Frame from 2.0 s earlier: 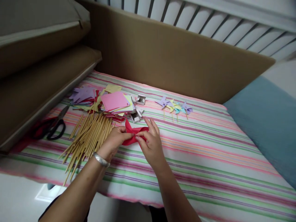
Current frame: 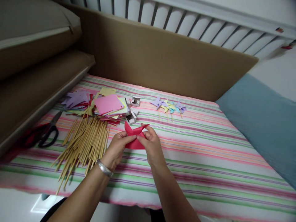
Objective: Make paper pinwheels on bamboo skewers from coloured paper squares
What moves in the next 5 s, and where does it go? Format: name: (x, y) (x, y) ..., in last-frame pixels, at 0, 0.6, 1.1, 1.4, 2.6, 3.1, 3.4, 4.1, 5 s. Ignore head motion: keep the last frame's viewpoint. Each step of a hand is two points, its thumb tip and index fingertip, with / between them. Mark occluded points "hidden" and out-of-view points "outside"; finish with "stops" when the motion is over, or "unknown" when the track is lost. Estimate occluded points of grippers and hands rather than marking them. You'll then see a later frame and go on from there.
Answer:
red paper pinwheel: (136, 136) (116, 129) (118, 132) (118, 131) hidden hidden hidden hidden (87, 148)
left hand: (139, 136)/(139, 134) (117, 127)/(116, 126) (120, 130)/(119, 128) (120, 129)/(118, 127) unknown
right hand: (137, 135)/(141, 125) (129, 145)/(122, 135) (129, 142)/(124, 140) (133, 141)/(126, 139) unknown

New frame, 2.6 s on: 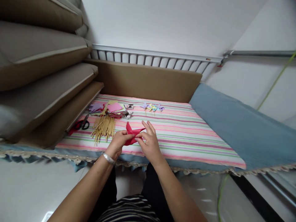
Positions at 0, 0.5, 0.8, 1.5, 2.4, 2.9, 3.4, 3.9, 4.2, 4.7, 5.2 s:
red paper pinwheel: (133, 134) (128, 138) (127, 141) (123, 140) (109, 122) (109, 121) (106, 121) (106, 122) stops
left hand: (137, 135)/(135, 135) (132, 138)/(131, 137) (130, 142)/(130, 140) (124, 140)/(123, 139) (110, 121)/(110, 121) (110, 121)/(110, 120) (107, 120)/(107, 120) (107, 121)/(107, 121) stops
right hand: (137, 137)/(136, 138) (133, 141)/(132, 142) (132, 142)/(131, 143) (132, 136)/(135, 128) (128, 128)/(127, 127) (126, 128)/(126, 129) (127, 130)/(126, 130) (127, 131)/(125, 131) (126, 131)/(125, 132) (126, 130)/(124, 131) (128, 128)/(126, 128)

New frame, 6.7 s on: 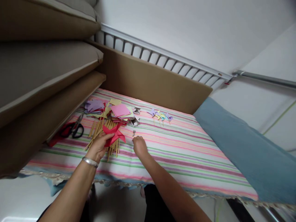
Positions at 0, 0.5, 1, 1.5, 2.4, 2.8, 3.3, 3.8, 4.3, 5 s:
red paper pinwheel: (114, 134) (117, 135) (120, 137) (121, 138) (122, 139) (125, 140) (126, 141) (127, 140) (128, 140) (130, 140)
small metal thumbtack: hidden (132, 138) (123, 139) (124, 139) (126, 140) (127, 140) (128, 140) (129, 140) stops
left hand: (115, 134)/(115, 132) (119, 134)/(118, 133) (123, 137)/(123, 134) (124, 137)/(123, 135) (126, 139)/(125, 137) (128, 140)/(127, 138) (129, 140)/(128, 138) (130, 140)/(129, 137) (131, 140)/(130, 138) (132, 139)/(132, 137)
right hand: (136, 143)/(132, 142) (134, 138)/(132, 138) (124, 140)/(123, 139) (125, 139)/(124, 139) (126, 140)/(126, 140) (127, 140)/(128, 141) (129, 140)/(130, 141) (129, 140)/(131, 138) (130, 140)/(134, 136) (136, 124)/(134, 124)

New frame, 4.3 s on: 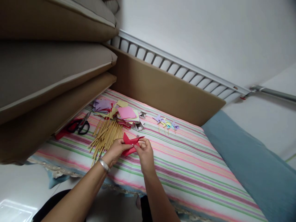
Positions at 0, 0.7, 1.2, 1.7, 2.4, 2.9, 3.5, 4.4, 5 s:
red paper pinwheel: (132, 144) (135, 144) (133, 155) (131, 153) (140, 144) (147, 147) (144, 144) (141, 143) (147, 146)
bamboo skewer: hidden hidden hidden hidden (140, 138) (146, 142) (150, 154) (146, 157) (136, 148)
left hand: (136, 145)/(135, 143) (137, 144)/(136, 142) (135, 155)/(137, 153) (133, 153)/(131, 153) (142, 144)/(139, 143) (145, 145)/(147, 144) (145, 144)/(144, 142) (141, 140)/(140, 140) (141, 139)/(138, 136)
right hand: (135, 145)/(139, 141) (141, 129)/(139, 128) (123, 130)/(125, 135) (124, 125)/(125, 124) (141, 139)/(141, 138) (147, 143)/(147, 141) (146, 144)/(145, 142) (143, 143)/(145, 143) (147, 146)/(147, 144)

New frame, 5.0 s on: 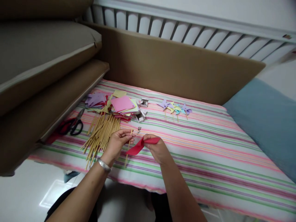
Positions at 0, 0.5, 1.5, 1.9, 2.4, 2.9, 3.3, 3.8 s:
red paper pinwheel: (142, 144) (144, 150) (140, 157) (138, 150) (162, 146) (154, 143) (152, 145) (142, 149)
bamboo skewer: (129, 146) (135, 143) (121, 139) (121, 133) (143, 147) (145, 146) (135, 138) (138, 142)
left hand: (134, 135)/(132, 131) (139, 142)/(137, 141) (120, 128)/(118, 124) (119, 126)/(115, 122) (132, 134)/(134, 134) (147, 148)/(149, 148) (138, 138)/(139, 134) (140, 142)/(139, 141)
right hand: (143, 144)/(143, 140) (145, 147)/(138, 147) (140, 154)/(141, 153) (139, 150)/(138, 146) (162, 145)/(160, 143) (154, 144)/(153, 141) (153, 143)/(153, 141) (145, 146)/(140, 146)

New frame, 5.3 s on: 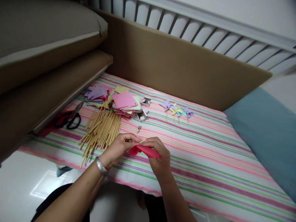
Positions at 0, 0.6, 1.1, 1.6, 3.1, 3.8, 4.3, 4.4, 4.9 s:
red paper pinwheel: (143, 150) (146, 149) (142, 153) (128, 168) (146, 151) stops
bamboo skewer: (140, 143) (140, 144) (133, 141) (125, 139) (143, 144) stops
left hand: (141, 143)/(141, 142) (141, 144)/(140, 144) (138, 137)/(136, 137) (127, 127)/(126, 125) (143, 143)/(143, 143) (143, 143)/(143, 143) (143, 143)/(144, 145) stops
right hand: (145, 147)/(142, 147) (144, 146)/(142, 146) (140, 151)/(139, 151) (127, 168)/(127, 163) (148, 148)/(146, 148) stops

